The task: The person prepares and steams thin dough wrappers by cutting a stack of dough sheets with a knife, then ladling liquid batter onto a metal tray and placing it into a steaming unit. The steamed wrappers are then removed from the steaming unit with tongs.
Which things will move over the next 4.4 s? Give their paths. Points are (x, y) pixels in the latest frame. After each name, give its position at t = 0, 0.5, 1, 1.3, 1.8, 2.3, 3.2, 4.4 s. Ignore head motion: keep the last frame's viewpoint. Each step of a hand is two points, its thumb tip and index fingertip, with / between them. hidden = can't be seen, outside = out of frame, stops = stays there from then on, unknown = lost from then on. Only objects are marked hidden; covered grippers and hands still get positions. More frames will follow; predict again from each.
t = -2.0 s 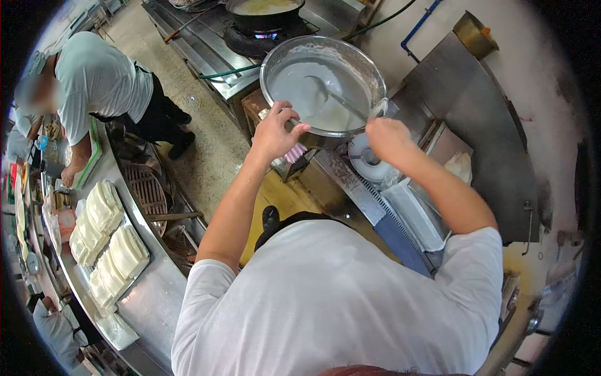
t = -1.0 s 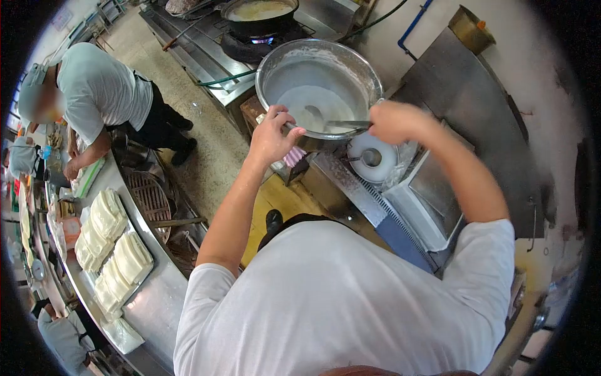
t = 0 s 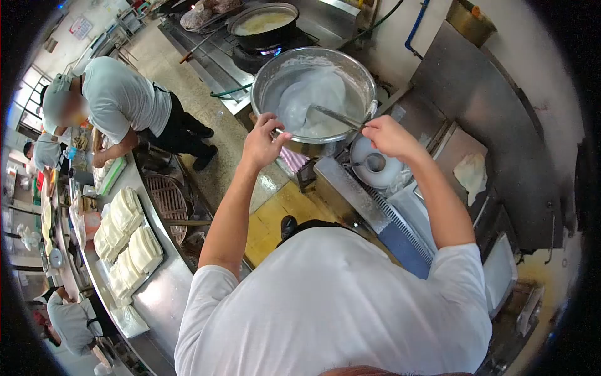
long-handled metal ladle: (334, 116) (354, 98) (339, 103) (334, 123) (354, 129) stops
steel steamer lid: (454, 174) (454, 174) (454, 174) (454, 174) (454, 174) (454, 174) (449, 182) (418, 233)
folded cream rag: (470, 176) (470, 176) (470, 176) (470, 176) (470, 176) (470, 176) (468, 173) (460, 261)
left hand: (291, 134)/(281, 128) (291, 134)/(284, 125) (288, 134)/(282, 123) (290, 133)/(284, 119) (351, 210)/(352, 199) (408, 244)/(409, 236) (359, 271)/(357, 264) (273, 310)/(268, 304)
right hand: (365, 130)/(369, 141) (392, 158)/(393, 145) (370, 133)/(373, 129) (358, 126)/(362, 121) (455, 224)/(461, 218) (473, 273)/(473, 273) (476, 175)/(477, 177) (457, 289)/(478, 269)

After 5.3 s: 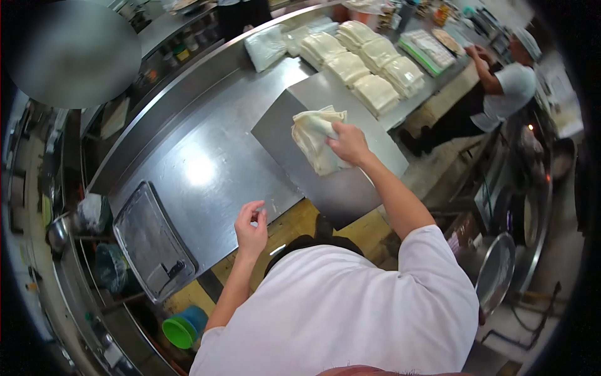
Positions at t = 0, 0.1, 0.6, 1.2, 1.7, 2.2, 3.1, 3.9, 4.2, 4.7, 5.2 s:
steel steamer lid: (329, 155) (324, 150) (310, 132) stops
folded cream rag: (319, 139) (314, 134) (304, 112) stops
white steaming cloth with rice sheet: (381, 373) (381, 373) (381, 373) (381, 373) (381, 373) (381, 373) (381, 373) (381, 373) (381, 373) (381, 373) outside
left hand: (263, 211)/(263, 203) (263, 214)/(262, 207) (262, 216)/(260, 210) (294, 189)/(295, 182) (333, 245)/(338, 241) (329, 307)/(333, 304) (317, 358)/(332, 363) (337, 372)/(345, 369) (390, 375)/(394, 371) (433, 366)/(436, 362) (432, 368)/(433, 365)
right hand: (329, 139)/(336, 134) (321, 131)/(327, 126) (310, 110)/(314, 105) (374, 177)/(379, 175) (332, 309)/(339, 310) (309, 340)/(315, 340) outside outside outside outside outside

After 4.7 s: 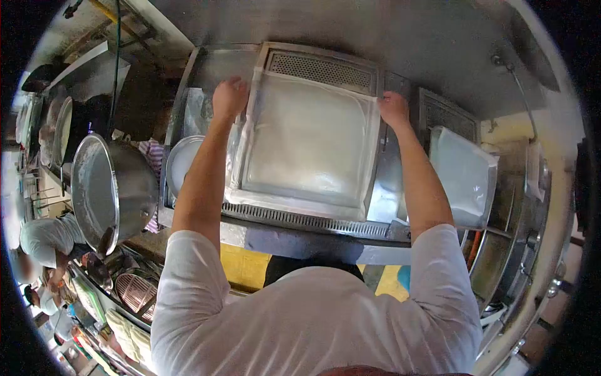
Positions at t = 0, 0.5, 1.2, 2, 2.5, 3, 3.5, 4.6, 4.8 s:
white steaming cloth with rice sheet: (305, 143) (307, 142) (310, 243) outside outside outside outside outside outside
left hand: (244, 83)/(238, 79) (256, 68)/(253, 68) (157, 254)/(154, 253) outside outside outside outside outside outside
right hand: (377, 98)/(383, 94) (383, 102)/(384, 102) (431, 234)/(437, 233) outside outside outside (223, 366)/(223, 365) outside outside

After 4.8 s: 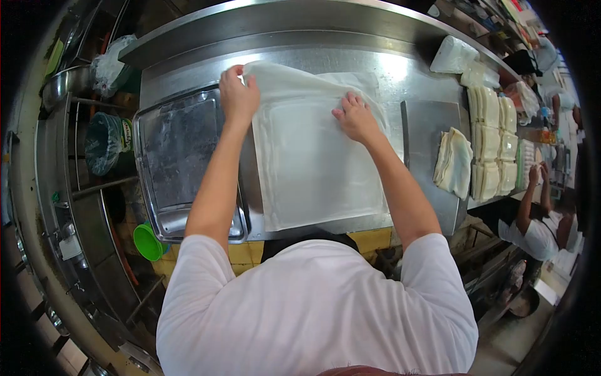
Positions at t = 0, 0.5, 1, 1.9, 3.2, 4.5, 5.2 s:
white steaming cloth with rice sheet: (319, 150) (319, 151) (323, 150) (327, 170) (319, 173) (329, 178) (332, 186)
left hand: (250, 74)/(242, 69) (310, 130)/(299, 105) (259, 90)/(252, 80) (271, 173)/(271, 160) (265, 150)/(262, 139) (283, 213)/(282, 210) (328, 242)/(334, 237)
right hand: (336, 111)/(344, 100) (323, 118)/(333, 102) (372, 84)/(369, 73) (355, 149)/(353, 133) (273, 97)/(294, 63) (393, 190)/(391, 182) (401, 266)/(413, 258)

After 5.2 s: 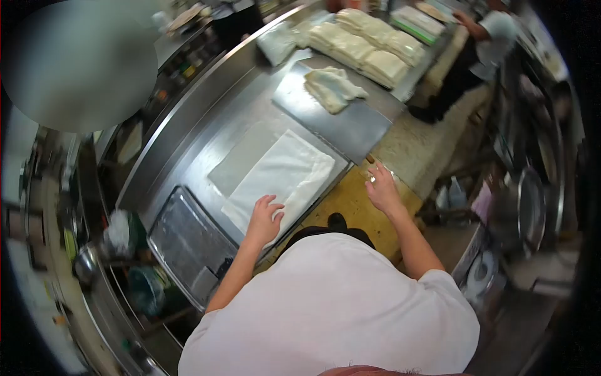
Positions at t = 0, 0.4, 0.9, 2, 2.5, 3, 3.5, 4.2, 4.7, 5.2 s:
left hand: (281, 214)/(282, 207) (321, 254)/(326, 250) (342, 319)/(348, 318) outside outside outside outside outside outside unknown
right hand: (368, 183)/(372, 169) (371, 280)/(381, 270) (362, 356)/(372, 354) outside outside outside outside outside outside unknown

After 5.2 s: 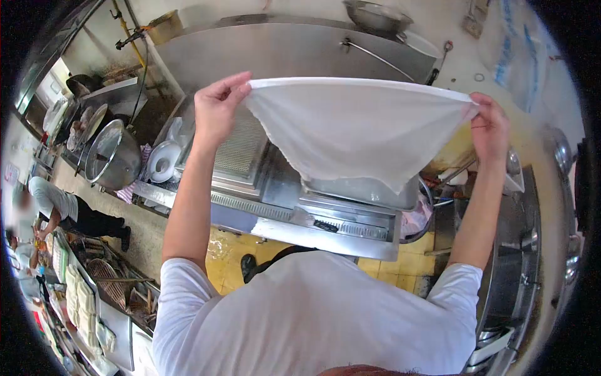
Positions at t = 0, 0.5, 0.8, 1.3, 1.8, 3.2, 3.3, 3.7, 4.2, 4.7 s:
wet white steaming cloth: (355, 127) (182, 119) (143, 127) (130, 139) (211, 177) (227, 145) (230, 147) (216, 139) (220, 141) (211, 135)
left hand: (248, 87)/(248, 76) (110, 93)/(115, 92) (94, 101)/(99, 97) (92, 110)/(96, 108) (179, 149)/(179, 148) (204, 101)/(204, 100) (201, 101)/(201, 99) (200, 105)/(202, 101) (202, 110)/(209, 103) (190, 120)/(194, 111)
right hand: (480, 106)/(477, 94) (315, 41)/(325, 43) (211, 57)/(225, 53) (184, 89)/(195, 87) (263, 159)/(264, 160) (273, 106)/(278, 107) (271, 123)/(275, 124) (228, 114)/(238, 109) (197, 115)/(202, 114) (186, 155)/(189, 152)

